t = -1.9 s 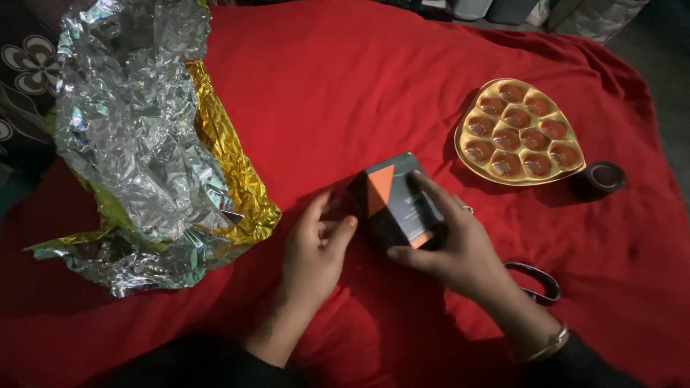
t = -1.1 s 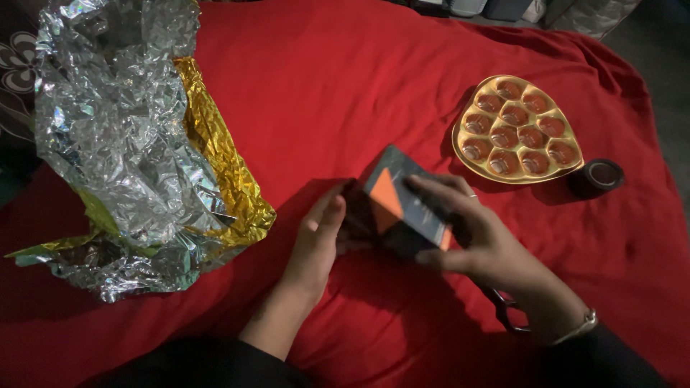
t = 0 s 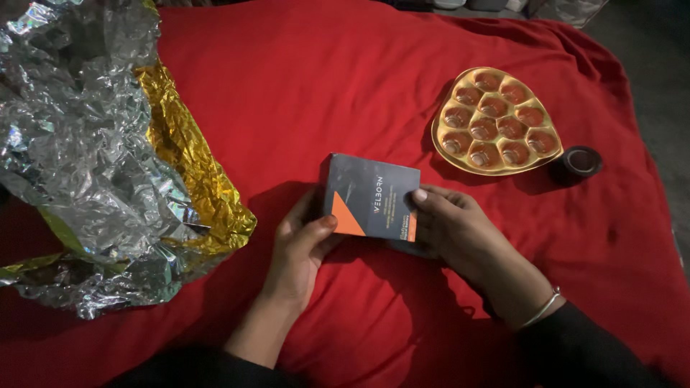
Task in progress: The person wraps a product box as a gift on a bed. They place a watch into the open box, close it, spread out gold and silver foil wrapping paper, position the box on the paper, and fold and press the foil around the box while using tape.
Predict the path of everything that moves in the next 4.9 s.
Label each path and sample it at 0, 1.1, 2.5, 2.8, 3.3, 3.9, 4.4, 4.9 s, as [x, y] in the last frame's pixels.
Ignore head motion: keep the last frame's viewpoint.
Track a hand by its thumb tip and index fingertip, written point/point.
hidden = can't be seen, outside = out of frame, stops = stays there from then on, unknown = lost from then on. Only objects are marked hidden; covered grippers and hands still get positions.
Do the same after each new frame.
dark grey and orange product box: [372, 199] [391, 166] [382, 177] [381, 175] [386, 178] [401, 108] [439, 75] [454, 113]
gold heart-shaped chocolate tray: [495, 122] [495, 122] [495, 122] [495, 122] [495, 122] [495, 122] [506, 120] [537, 126]
left hand: [330, 216]/[333, 185] [356, 224]/[312, 172] [367, 233]/[344, 191] [367, 236]/[347, 193] [382, 235]/[352, 185] [426, 148]/[371, 90] [449, 120]/[416, 51] [477, 152]/[428, 90]
right hand: [420, 190]/[397, 190] [437, 190]/[436, 187] [524, 198]/[515, 197] [507, 264]/[508, 253] [521, 293]/[505, 274] [506, 262]/[496, 243] [495, 227]/[495, 187] [506, 199]/[511, 176]

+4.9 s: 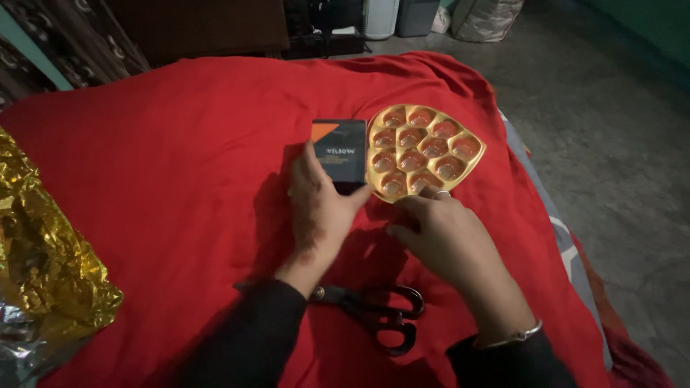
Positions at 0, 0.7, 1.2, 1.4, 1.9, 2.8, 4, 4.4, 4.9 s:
dark grey and orange product box: [339, 154] [356, 202] stops
gold and silver foil wrapping paper: [38, 269] [38, 269] [38, 269] [38, 269] [38, 269] outside [145, 188] [134, 186] [157, 187]
gold heart-shaped chocolate tray: [422, 152] [438, 156] stops
small dark tape roll: [456, 196] [443, 207] [351, 122] [342, 141] [291, 162] stops
left hand: [370, 186]/[309, 137] [388, 238]/[325, 184] [333, 254]/[288, 195] [278, 259]/[248, 220] [48, 268]/outside outside [93, 290]/[106, 249] [102, 292]/[109, 245] [73, 298]/[112, 245]
right hand: [393, 231]/[396, 208] [433, 225]/[443, 202] [355, 138]/[357, 116] [347, 148]/[352, 141] [201, 194]/[210, 170] [2, 274]/[18, 258] [262, 208]/[256, 210] [234, 214]/[246, 206] [228, 227]/[225, 229]

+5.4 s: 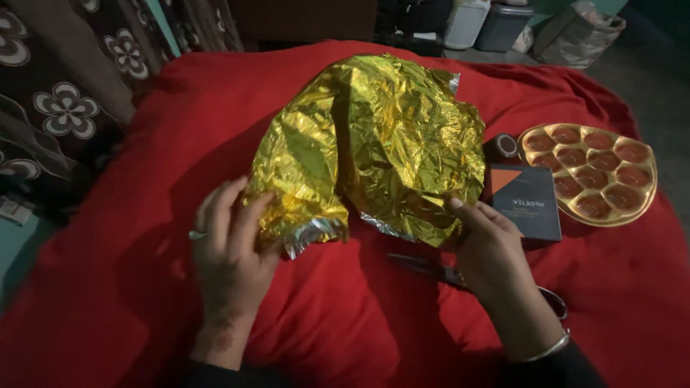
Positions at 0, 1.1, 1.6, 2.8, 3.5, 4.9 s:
gold and silver foil wrapping paper: [369, 149] [357, 160] [400, 187] [405, 186] [347, 187] [347, 175]
left hand: [294, 223]/[267, 193] [249, 212]/[215, 199] [317, 239]/[279, 218] [286, 228]/[282, 209] [201, 217]/[208, 199] [314, 232]/[314, 210]
right hand: [459, 202]/[449, 202] [420, 234]/[418, 223] [395, 281]/[395, 266] [414, 267]/[412, 234] [446, 221]/[447, 206] [465, 217]/[469, 212]

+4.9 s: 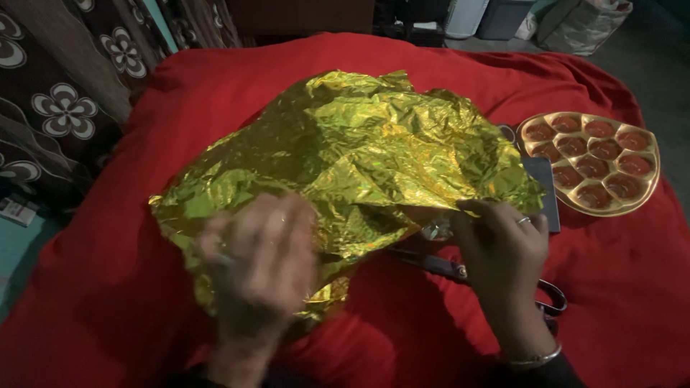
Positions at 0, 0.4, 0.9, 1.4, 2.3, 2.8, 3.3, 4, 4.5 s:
gold and silver foil wrapping paper: [340, 172] [308, 185] [311, 181] [308, 191] [308, 189] [312, 191] [327, 172] [319, 171] [315, 173]
left hand: [306, 231]/[305, 210] [352, 234]/[366, 230] [328, 236]/[324, 222] [322, 228]/[326, 239] [327, 229]/[328, 231] [349, 245]/[336, 223] [382, 287]/[355, 269] [376, 260]/[363, 261] [373, 260]/[364, 259]
right hand: [462, 213]/[465, 208] [436, 230]/[445, 214] [393, 254]/[404, 222] [373, 273]/[377, 252] [371, 278]/[369, 262] [368, 282]/[368, 264] [397, 256]/[398, 250] [387, 264]/[388, 246] [415, 241]/[410, 243]

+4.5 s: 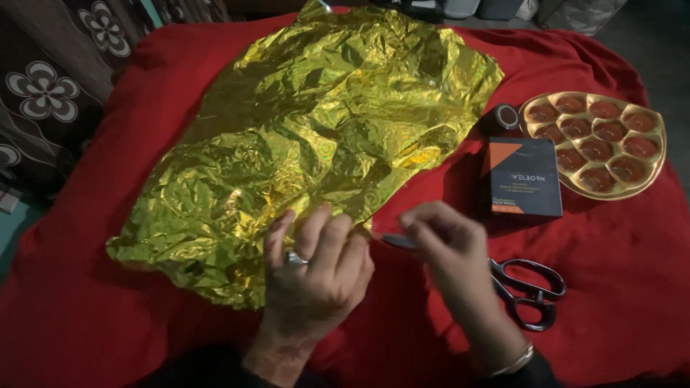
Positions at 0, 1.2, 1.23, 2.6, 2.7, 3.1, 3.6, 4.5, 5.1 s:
left hand: [364, 240]/[355, 240] [373, 245]/[362, 243] [372, 245]/[361, 243] [356, 247]/[345, 247] [359, 248]/[348, 248] [354, 247]/[345, 251] [359, 253]/[352, 251] [367, 265]/[355, 263] [349, 255]/[341, 245]
right hand: [407, 221]/[402, 223] [394, 232]/[394, 228] [396, 231]/[395, 229] [524, 170]/[520, 168] [543, 170]/[544, 164] [498, 199]/[502, 194] [457, 204]/[464, 191] [424, 221]/[447, 211] [441, 227]/[445, 202]

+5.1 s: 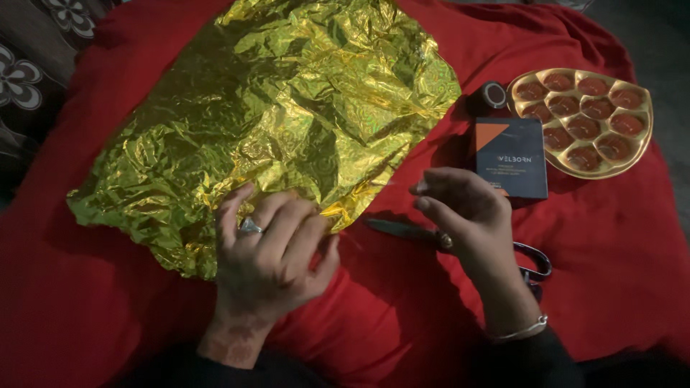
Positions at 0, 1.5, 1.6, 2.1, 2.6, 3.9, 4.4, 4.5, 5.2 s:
dark grey and orange product box: [510, 157] [514, 148] [516, 149] [514, 171] [512, 165] [500, 170] [502, 169] stops
gold and silver foil wrapping paper: [275, 129] [350, 161] stops
small piece of clear tape: [415, 190] hidden hidden hidden hidden [503, 208] [505, 204] [499, 207] [512, 205]
left hand: [330, 233]/[321, 224] [504, 227]/[507, 157] [488, 190]/[509, 145] [493, 218]/[476, 162] [499, 217]/[510, 199] [504, 217]/[498, 212] [498, 218]/[490, 212] [498, 219]/[491, 211] [507, 224]/[502, 206]
right hand: [425, 203]/[429, 178] [575, 172]/[548, 172] [571, 178]/[544, 175] [556, 191]/[544, 182] [547, 202]/[530, 200] [523, 205]/[512, 211] [534, 200]/[511, 198] [524, 209]/[506, 206] [528, 206]/[517, 212]

